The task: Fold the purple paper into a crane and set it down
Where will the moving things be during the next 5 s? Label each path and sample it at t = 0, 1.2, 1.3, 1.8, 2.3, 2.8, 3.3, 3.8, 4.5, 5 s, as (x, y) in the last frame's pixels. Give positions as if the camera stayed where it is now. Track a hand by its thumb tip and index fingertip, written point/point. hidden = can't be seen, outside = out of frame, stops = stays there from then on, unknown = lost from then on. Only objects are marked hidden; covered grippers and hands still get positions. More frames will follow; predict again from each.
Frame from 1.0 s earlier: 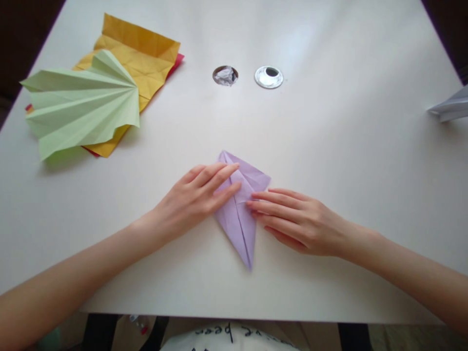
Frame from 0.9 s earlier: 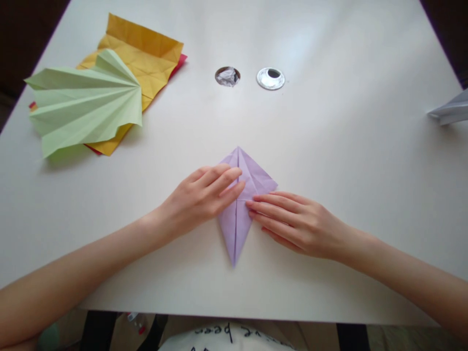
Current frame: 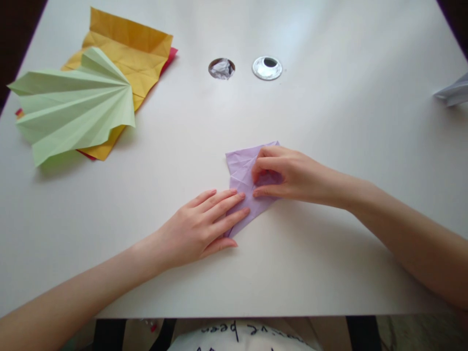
left hand: (235, 242)/(248, 211) (209, 256)/(227, 247) (209, 255)/(228, 247) (214, 252)/(231, 242) (215, 252)/(231, 239) (216, 253)/(232, 238) (216, 251)/(232, 239) (215, 251)/(234, 238) (216, 251)/(231, 238) (210, 245)/(231, 237)
right hand: (255, 192)/(257, 185) (250, 192)/(260, 192) stops

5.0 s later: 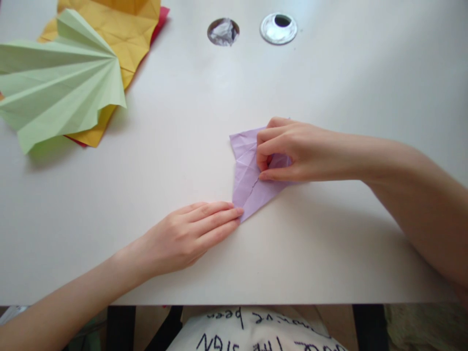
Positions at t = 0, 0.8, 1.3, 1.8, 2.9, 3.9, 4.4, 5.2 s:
left hand: (216, 233)/(237, 225) (210, 239)/(224, 241) (210, 240)/(238, 226) (212, 241)/(236, 229) (246, 235)/(268, 221) (248, 233)/(269, 221) (248, 234)/(270, 222) (244, 232)/(268, 219)
right hand: (262, 177)/(270, 179) (262, 176)/(271, 179) (261, 176)/(270, 178) (259, 174)/(271, 177) (273, 185)/(271, 178) (296, 256)/(271, 249) (296, 250)/(269, 243) (292, 225)/(275, 209)

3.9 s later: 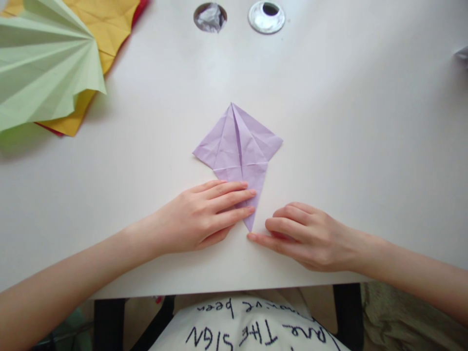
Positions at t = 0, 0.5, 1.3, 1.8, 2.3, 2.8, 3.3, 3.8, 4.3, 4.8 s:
right hand: (278, 244)/(255, 238) (278, 238)/(254, 233) (276, 215)/(260, 199) (273, 219)/(260, 208) (274, 242)/(257, 229) (265, 241)/(249, 221) (273, 256)/(254, 234) (272, 231)/(256, 213) (278, 194)/(264, 179) (279, 181)/(268, 166)

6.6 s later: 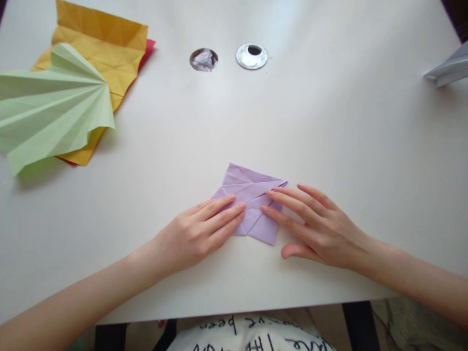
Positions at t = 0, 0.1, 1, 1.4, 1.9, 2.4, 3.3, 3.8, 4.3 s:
left hand: (228, 231)/(243, 218) (229, 232)/(243, 219) (251, 223)/(261, 205) (250, 221)/(267, 202) (250, 221)/(266, 204) (250, 220)/(266, 202) (250, 220)/(266, 204) (250, 230)/(265, 205) (232, 285)/(243, 223)
right hand: (280, 256)/(265, 208) (285, 249)/(269, 203) (293, 213)/(284, 186) (291, 217)/(280, 192) (298, 202)/(290, 184) (301, 197)/(293, 183) (297, 200)/(293, 181) (284, 223)/(272, 195) (283, 226)/(272, 199)

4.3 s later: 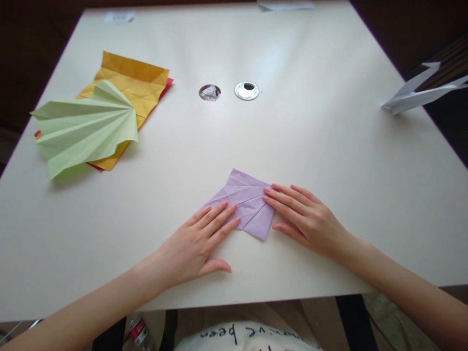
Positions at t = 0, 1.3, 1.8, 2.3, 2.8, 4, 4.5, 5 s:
purple origami paper: (240, 204) (235, 225) (237, 224) (233, 221) (233, 221) (237, 222) (237, 228) (233, 218)
left hand: (231, 273)/(240, 219) (189, 202)/(194, 204) (195, 205)/(201, 203) (208, 219)/(221, 203) (193, 203)/(200, 186) (193, 199)/(197, 180) (201, 214)/(212, 195) (215, 243)/(226, 219)
right hand: (274, 222)/(264, 199) (258, 222)/(244, 216) (266, 222)/(250, 212) (247, 253)/(231, 226) (248, 254)/(230, 228) (249, 255)/(232, 229) (255, 242)/(240, 226) (252, 221)/(240, 210)

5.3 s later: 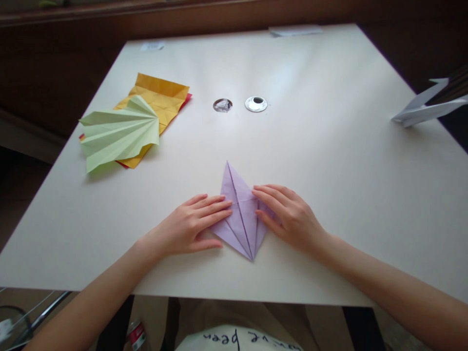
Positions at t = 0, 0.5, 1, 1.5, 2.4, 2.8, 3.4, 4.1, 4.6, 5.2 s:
purple origami paper: (240, 213) (240, 212) (238, 211) (240, 210) (248, 203) (261, 201) (250, 195) (248, 198) stops
left hand: (220, 244)/(235, 212) (222, 239)/(235, 212) (218, 232)/(230, 217) (210, 223)/(226, 219) (226, 251)/(238, 205) (252, 250)/(275, 225) (236, 214)/(245, 194) (238, 231)/(244, 195) (234, 217)/(243, 206) (229, 210)/(234, 208)
right hand: (259, 211)/(250, 195) (256, 217)/(246, 206) (254, 223)/(246, 207) (253, 229)/(246, 206) (262, 263)/(249, 208) (302, 244)/(280, 202) (275, 200)/(268, 186) (264, 228)/(254, 196) (265, 219)/(254, 197) (265, 213)/(255, 197)

